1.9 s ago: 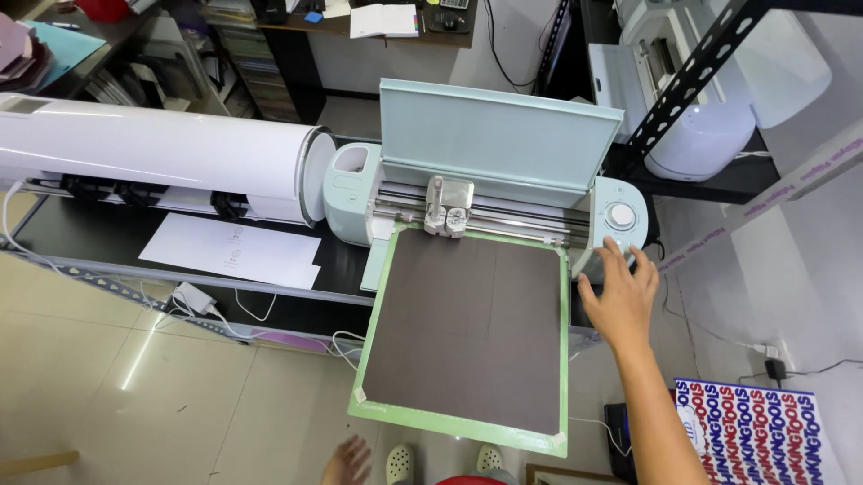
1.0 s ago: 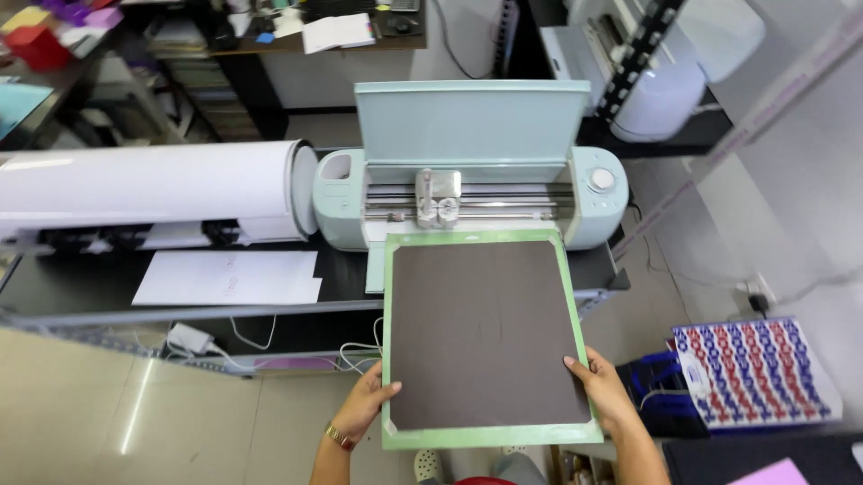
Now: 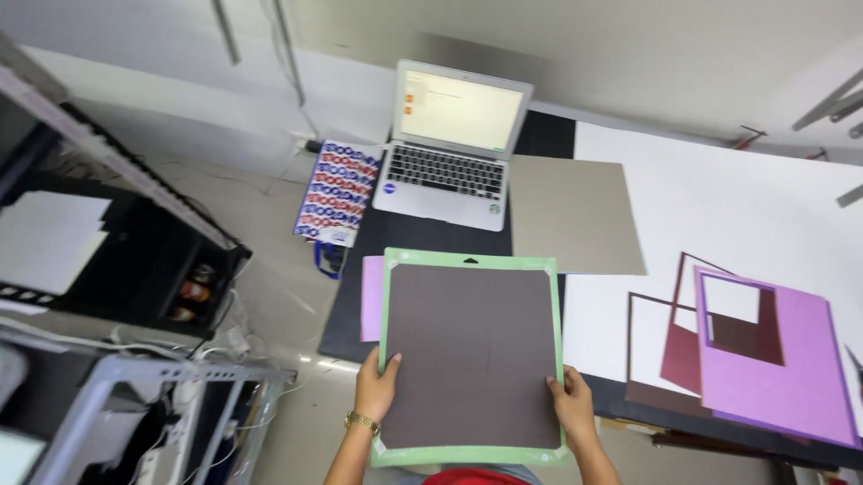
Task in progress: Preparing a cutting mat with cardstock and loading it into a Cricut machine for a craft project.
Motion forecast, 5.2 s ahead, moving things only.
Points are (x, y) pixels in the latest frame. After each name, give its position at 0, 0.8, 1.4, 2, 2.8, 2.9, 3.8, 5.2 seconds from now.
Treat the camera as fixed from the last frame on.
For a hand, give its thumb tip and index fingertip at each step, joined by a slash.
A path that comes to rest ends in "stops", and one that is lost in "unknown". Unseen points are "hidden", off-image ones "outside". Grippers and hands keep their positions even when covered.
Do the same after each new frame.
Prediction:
green cutting mat: (472, 354) (511, 341) stops
large dark brown cardstock sheet: (472, 354) (511, 341) stops
small piece of masking tape: (392, 264) (392, 264) (392, 264) (392, 264) (466, 264) (468, 261) (476, 252) (483, 257)
left hand: (397, 355)/(395, 348) (461, 310)/(454, 281) (455, 307)/(450, 285) (457, 298)/(451, 276) (466, 286)/(460, 273) (467, 278)/(464, 276) (479, 267)/(476, 265) (479, 268)/(477, 266)
right hand: (550, 376)/(545, 369) (477, 273)/(477, 258) (469, 267)/(473, 264) (470, 266)/(470, 266) (474, 272)/(474, 271) (473, 272)/(474, 268) (482, 258)/(475, 250) (484, 265)/(483, 264)

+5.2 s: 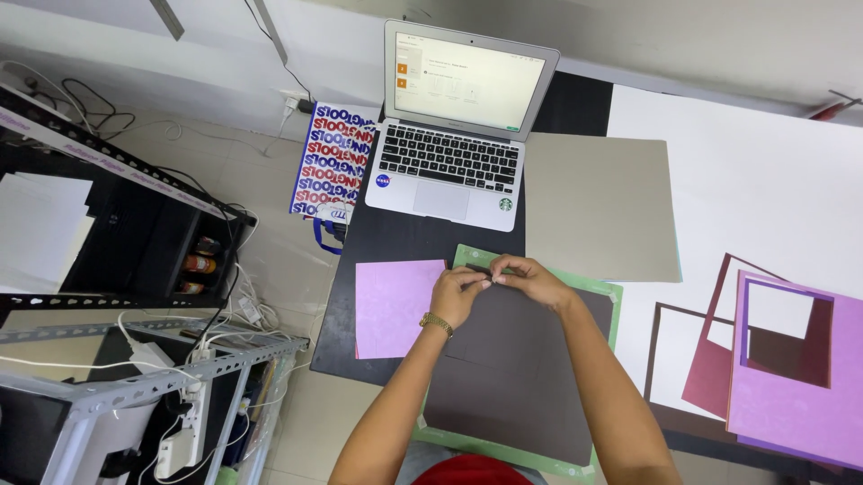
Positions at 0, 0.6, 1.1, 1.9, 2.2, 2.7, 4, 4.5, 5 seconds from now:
small piece of masking tape: (491, 278) (632, 368) (666, 447) stops
small piece of masking tape: (615, 298) (615, 298) (615, 298) (615, 298) (627, 330) (628, 333) (683, 459) (681, 449) (677, 450)
small piece of masking tape: (588, 470) (588, 470) (588, 470) (588, 470) (588, 470) (588, 470) (588, 470) (588, 470) outside
left hand: (488, 281)/(486, 277) (478, 272)/(474, 263) (527, 280)/(519, 273) (581, 329)/(591, 316) (599, 337)/(599, 323) (603, 332)/(596, 324) (594, 330)/(585, 326) (616, 348)/(619, 332) (577, 416)/(593, 401)
right hand: (493, 279)/(492, 279) (627, 368)/(637, 360) (669, 446)/(688, 452) (644, 368)/(651, 348) (640, 340)/(624, 327) (635, 337)/(630, 335) (683, 456)/(682, 460) (676, 455)/(682, 468) outside/(549, 482)

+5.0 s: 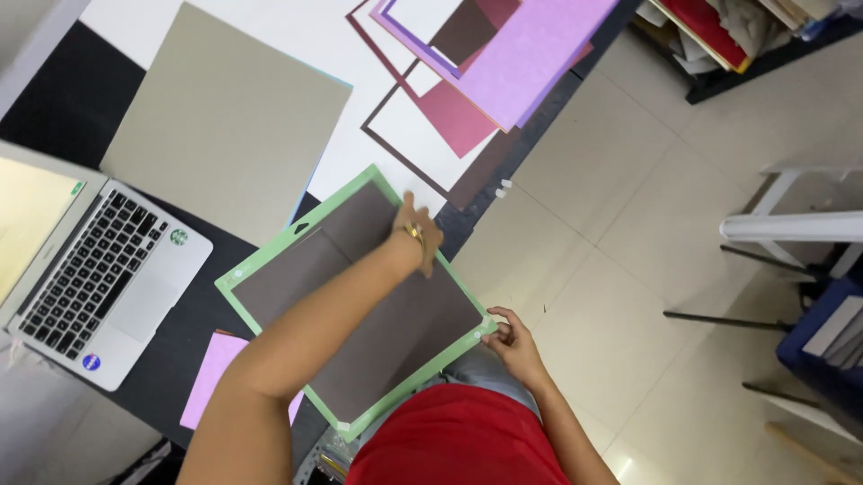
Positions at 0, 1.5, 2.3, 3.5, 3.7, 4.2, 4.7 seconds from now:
small dark brown cardstock square: hidden hidden (304, 305) (312, 287) stops
small piece of masking tape: (488, 325) (531, 260) (512, 184) (514, 173) stops
small piece of masking tape: (343, 427) (343, 427) (343, 427) (369, 433) (368, 436) (491, 298) (512, 163)
left hand: (428, 272)/(431, 242) (474, 332)/(476, 315) (473, 288)/(475, 271) (415, 370)/(420, 323) (415, 372)/(419, 327) (404, 371)/(400, 328) (378, 369)/(331, 356)
right hand: (484, 341)/(486, 311) (530, 256)/(531, 255) (517, 195)/(532, 193) (383, 404)/(388, 405) (379, 415)/(382, 413) (503, 287)/(506, 293) (517, 161)/(522, 162)

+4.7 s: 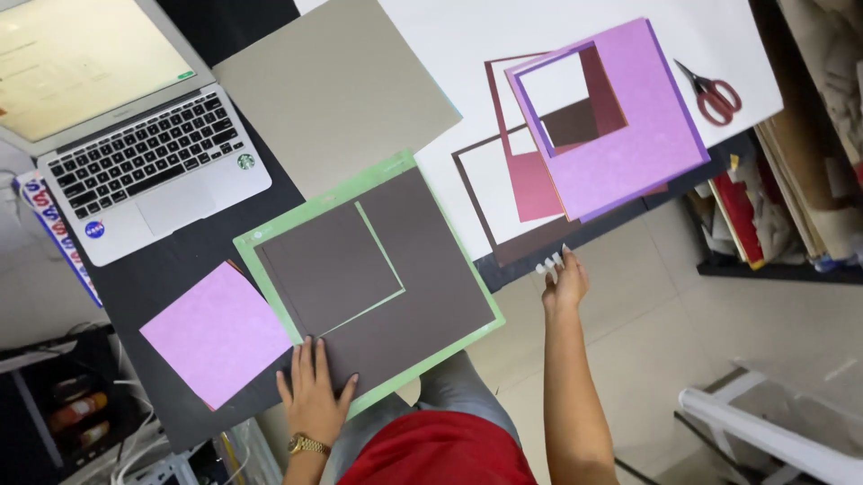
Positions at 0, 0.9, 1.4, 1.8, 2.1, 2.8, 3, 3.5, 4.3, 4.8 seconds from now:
green cutting mat: (368, 283) (368, 283) (354, 307) (375, 289) (378, 285) (389, 287) (392, 286) (377, 286) (374, 288) (385, 294)
large dark brown cardstock sheet: (375, 284) (379, 293) (419, 259) (606, 137) (600, 133) (615, 123) stops
small dark brown cardstock square: (329, 269) (329, 269) (329, 269) (329, 269) (329, 269) (329, 269) (329, 269) (355, 248) (441, 213) (416, 243)
left hand: (357, 376)/(320, 342) (340, 359)/(317, 348) (324, 363)/(311, 348) (360, 343)/(304, 337) (359, 328)/(300, 324) (316, 323)/(292, 319) (312, 329)/(299, 321) (313, 314)/(322, 311) (287, 302)/(290, 290) (301, 314)/(314, 297)
right hand: (565, 250)/(568, 254) (472, 321)/(483, 297) (527, 295)/(537, 268) (696, 162)/(703, 140) (684, 134)/(694, 123) (665, 118)/(680, 110) (512, 193)/(519, 172) (321, 360)/(318, 290) (483, 258)/(494, 259) (492, 261)/(504, 252)

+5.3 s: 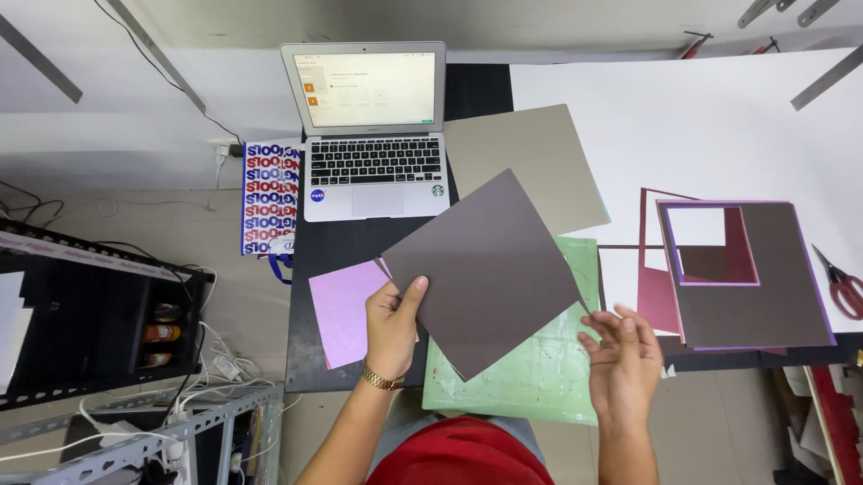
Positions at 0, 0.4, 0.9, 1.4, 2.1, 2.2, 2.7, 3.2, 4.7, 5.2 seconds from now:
small dark brown cardstock square: (483, 273) (464, 280) (425, 311) (507, 397) (490, 286) (478, 258) (428, 238) (374, 226) (351, 303) (351, 303)
pearly silver-beige cardstock sheet: (526, 167) (526, 167) (526, 167) (526, 167) (526, 167) (526, 167) (526, 167) (526, 167) (521, 169) (553, 151)
thin brown cardstock strip: (584, 307) (561, 285) (596, 281) (596, 295) (596, 295) (596, 295) (596, 295) (596, 295) hidden hidden
left hand: (421, 281)/(428, 289) (402, 289)/(410, 288) (370, 291)/(379, 288) (480, 332)/(450, 347) (432, 270)/(435, 264) (420, 266)/(421, 255) (379, 280)/(366, 255) (325, 273)/(311, 251) (449, 349)/(412, 320) (448, 353)/(423, 323)
right hand: (623, 318)/(618, 304) (576, 306)/(563, 299) (602, 318)/(600, 300) (494, 285)/(462, 287) (485, 275)/(479, 283) (476, 298)/(473, 305) (457, 346)/(450, 340) (461, 346)/(466, 361) (555, 201)/(602, 183) (628, 167)/(632, 165)

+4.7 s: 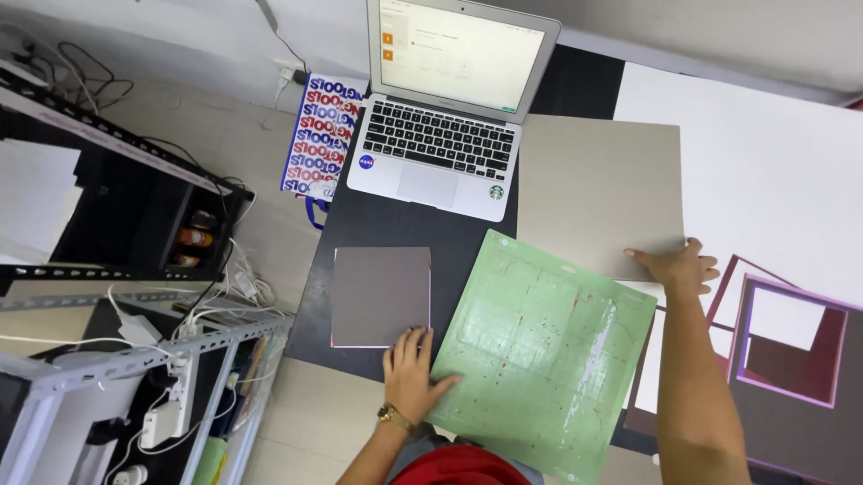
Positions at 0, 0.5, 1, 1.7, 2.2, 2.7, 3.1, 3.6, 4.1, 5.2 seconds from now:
pearly silver-beige cardstock sheet: (600, 198) (645, 187) (701, 347) (680, 459) outside outside (554, 434) (537, 354) (548, 316) (554, 305)
left hand: (459, 372)/(429, 329) (456, 374)/(439, 336) (467, 352)/(457, 316) (522, 370)/(536, 346) (500, 366)/(501, 390) (447, 411)/(473, 411) (459, 374)/(452, 367) (453, 346)/(452, 312) (462, 342)/(459, 310) (463, 339)/(458, 308)
right hand: (628, 249)/(691, 244) (731, 235)/(737, 235) (727, 425)/(749, 408) outside outside unknown

